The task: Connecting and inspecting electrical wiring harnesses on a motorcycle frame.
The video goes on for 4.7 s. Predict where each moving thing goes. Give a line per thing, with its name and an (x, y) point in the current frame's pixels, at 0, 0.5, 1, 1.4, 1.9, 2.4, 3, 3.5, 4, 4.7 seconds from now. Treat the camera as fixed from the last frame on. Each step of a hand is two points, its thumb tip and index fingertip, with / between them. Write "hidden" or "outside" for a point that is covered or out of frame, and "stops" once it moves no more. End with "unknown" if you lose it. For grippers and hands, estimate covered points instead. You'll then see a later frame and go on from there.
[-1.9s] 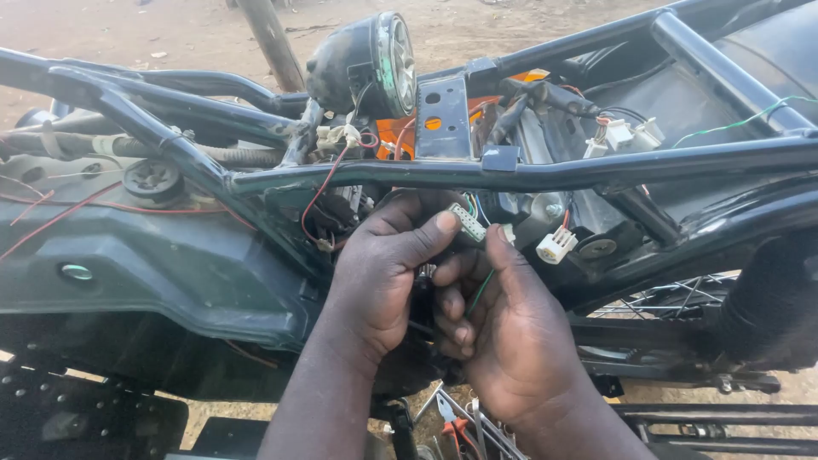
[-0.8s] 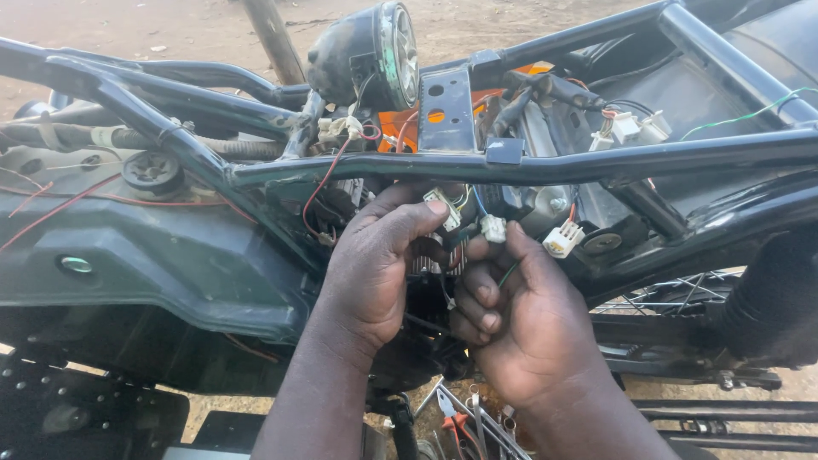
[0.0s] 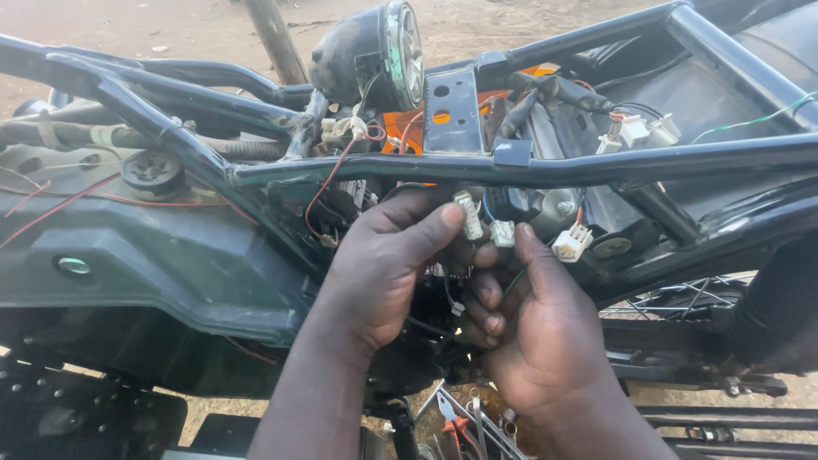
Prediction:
short green wire with stripped ends: (513, 284) (512, 285) (511, 285) (510, 286) (508, 287) (509, 286) (507, 287) (519, 284) (505, 269) (504, 269)
left hand: (458, 216)/(473, 209) (465, 219)/(465, 213) (457, 219)/(470, 207) (459, 218)/(466, 204) (457, 219)/(465, 205) (458, 221)/(464, 207) (452, 220)/(470, 204) (455, 219)/(468, 194) (449, 253)/(453, 193) (479, 264)/(477, 196)
right hand: (526, 226)/(488, 262) (518, 232)/(474, 256) (515, 229)/(476, 257) (515, 231)/(477, 256) (516, 228)/(475, 257) (515, 228)/(476, 256) (513, 230)/(473, 258) (518, 233)/(478, 249) (488, 296)/(472, 284) (477, 294)/(472, 283)

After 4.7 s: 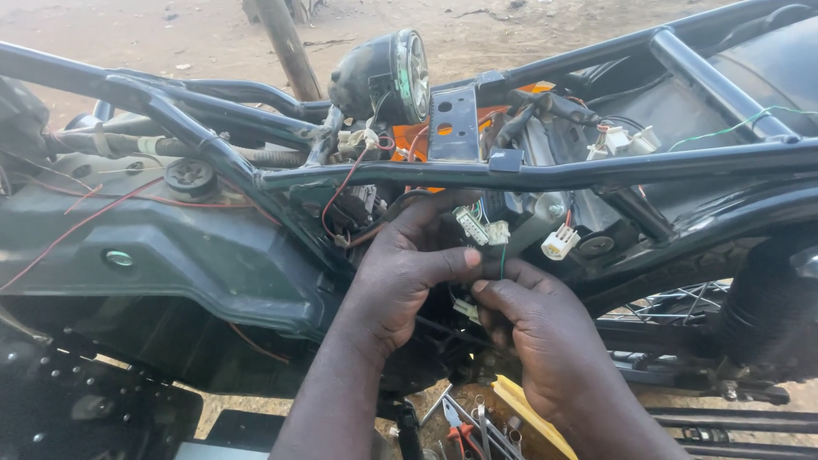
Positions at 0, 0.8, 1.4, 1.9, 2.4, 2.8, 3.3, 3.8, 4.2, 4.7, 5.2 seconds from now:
white multi-pin harness connector: (470, 226) (474, 220) (481, 216) (476, 217) (477, 218) (478, 218) (479, 218) stops
short green wire with stripped ends: (502, 266) (513, 259) (508, 263) (495, 289) (497, 301) (498, 303) (500, 293) (503, 250) stops
left hand: (477, 259)/(476, 198) (483, 246)/(478, 204) (494, 244)/(497, 219) (488, 239)/(494, 203) (484, 240)/(490, 205) (484, 241)/(489, 200) (485, 239)/(489, 197) (486, 238)/(490, 192) (486, 247)/(491, 195) (487, 247)/(489, 197) (491, 239)/(491, 206)
right hand: (478, 289)/(473, 279) (491, 268)/(470, 281) (491, 266)/(473, 287) (501, 258)/(462, 281) (490, 264)/(465, 286) (485, 264)/(463, 289) (495, 260)/(468, 285) (499, 254)/(491, 306) (498, 259)/(522, 316) (497, 262)/(521, 315) (499, 258)/(515, 318)

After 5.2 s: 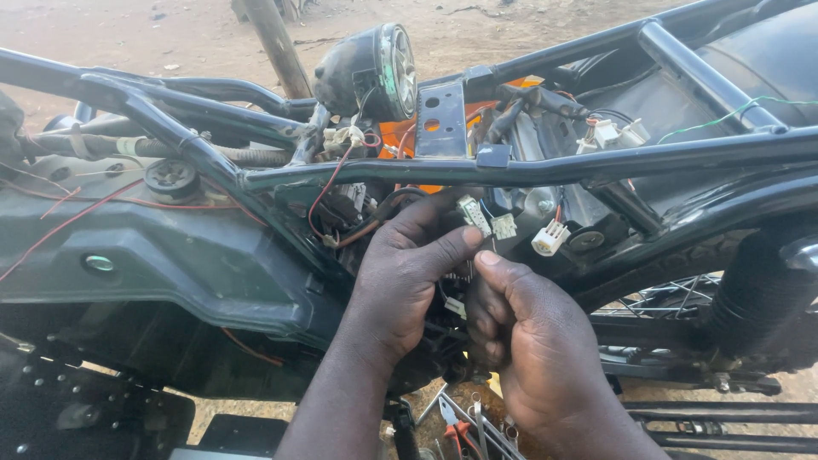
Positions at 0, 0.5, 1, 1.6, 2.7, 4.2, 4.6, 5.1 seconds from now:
white multi-pin harness connector: (474, 215) (455, 207) (443, 212) (425, 217) (453, 215) (448, 222) (450, 222) (458, 223)
left hand: (480, 236)/(480, 202) (477, 234)/(474, 189) (456, 245)/(460, 214) (435, 242)/(438, 217) (467, 238)/(462, 201) (449, 237)/(433, 208) (455, 237)/(434, 209) (461, 253)/(459, 200)
right hand: (489, 255)/(506, 316) (489, 256)/(503, 312) (486, 254)/(500, 314) (487, 255)/(499, 316) (483, 257)/(497, 316) (486, 257)/(482, 301) stops

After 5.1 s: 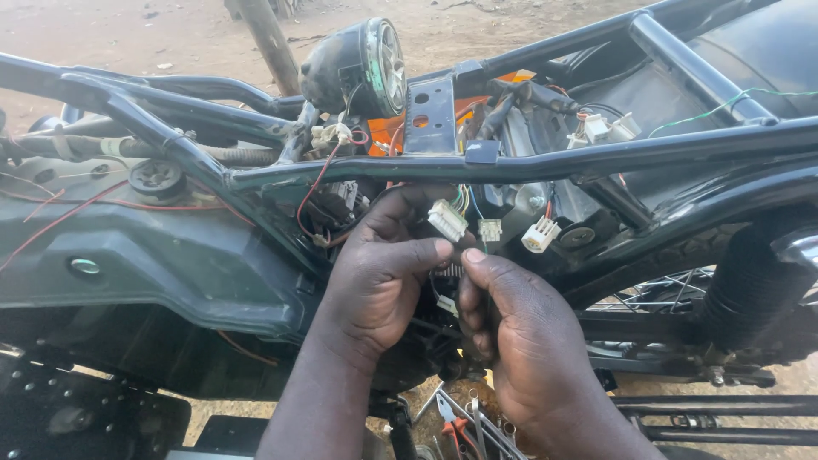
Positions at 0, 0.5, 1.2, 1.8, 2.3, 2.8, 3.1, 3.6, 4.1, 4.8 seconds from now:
white multi-pin harness connector: (447, 221) (453, 219) (465, 219) (453, 215) (474, 224) (474, 221) (463, 215) (479, 223) (496, 209) (500, 213)
short green wire with stripped ends: (486, 248) (485, 247) (483, 247) (479, 247) (488, 254) (514, 272) (509, 301) (579, 247) (656, 231) (598, 250)
left hand: (450, 251)/(448, 198) (438, 228)/(450, 208) (452, 233)/(449, 205) (440, 220)/(434, 210) (450, 213)/(458, 203) (454, 228)/(458, 201) (444, 216)/(450, 202) (491, 242)/(495, 198) (510, 226)/(511, 197) (513, 227)/(509, 192)
right hand: (475, 254)/(471, 300) (474, 254)/(470, 299) (472, 257)/(461, 295) (467, 261)/(458, 296) (507, 259)/(457, 247) (510, 252)/(517, 242) (495, 260)/(494, 244) (612, 270)/(536, 193) (585, 204)/(588, 178) (556, 221)/(557, 211)

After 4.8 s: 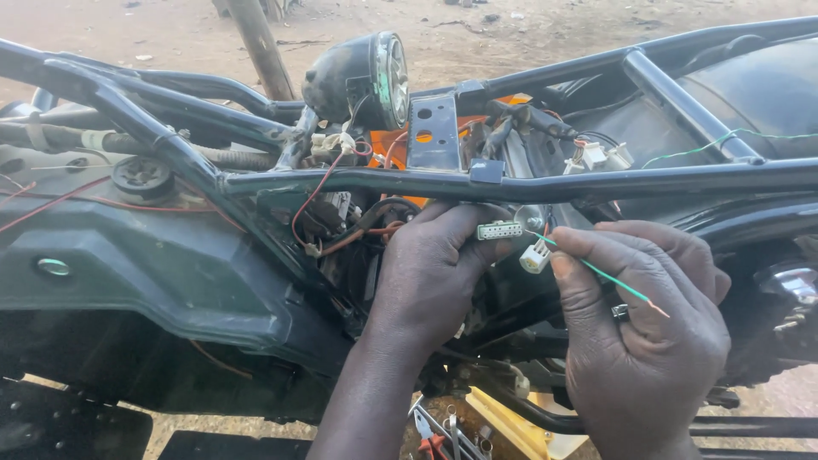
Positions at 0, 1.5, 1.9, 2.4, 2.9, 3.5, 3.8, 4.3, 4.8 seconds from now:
short green wire with stripped ends: (601, 272) (576, 272) (585, 272) (579, 271) (571, 275) (580, 274) (575, 273) (573, 272) (581, 275)
right hand: (560, 242)/(562, 232) (535, 241)/(536, 237) (545, 241)/(543, 239) (542, 239)/(542, 239) (541, 236)/(535, 238) stops

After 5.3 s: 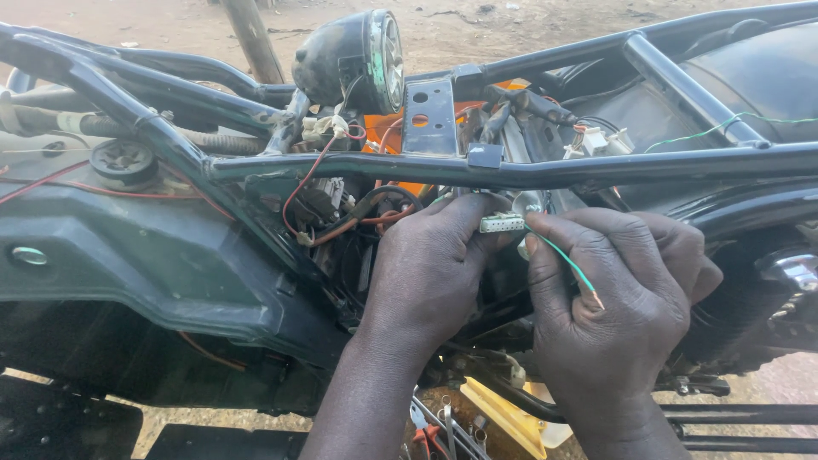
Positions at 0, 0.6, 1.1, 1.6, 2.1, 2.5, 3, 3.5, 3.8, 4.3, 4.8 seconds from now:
right hand: (537, 222)/(528, 219) (539, 223)/(530, 227) (537, 223)/(529, 225) (536, 228)/(529, 230) (545, 235)/(543, 239) (542, 233)/(535, 237) (535, 232)/(528, 238) (533, 233)/(531, 235) (534, 232)/(529, 236) (539, 235)/(533, 237) (531, 233)/(524, 237)

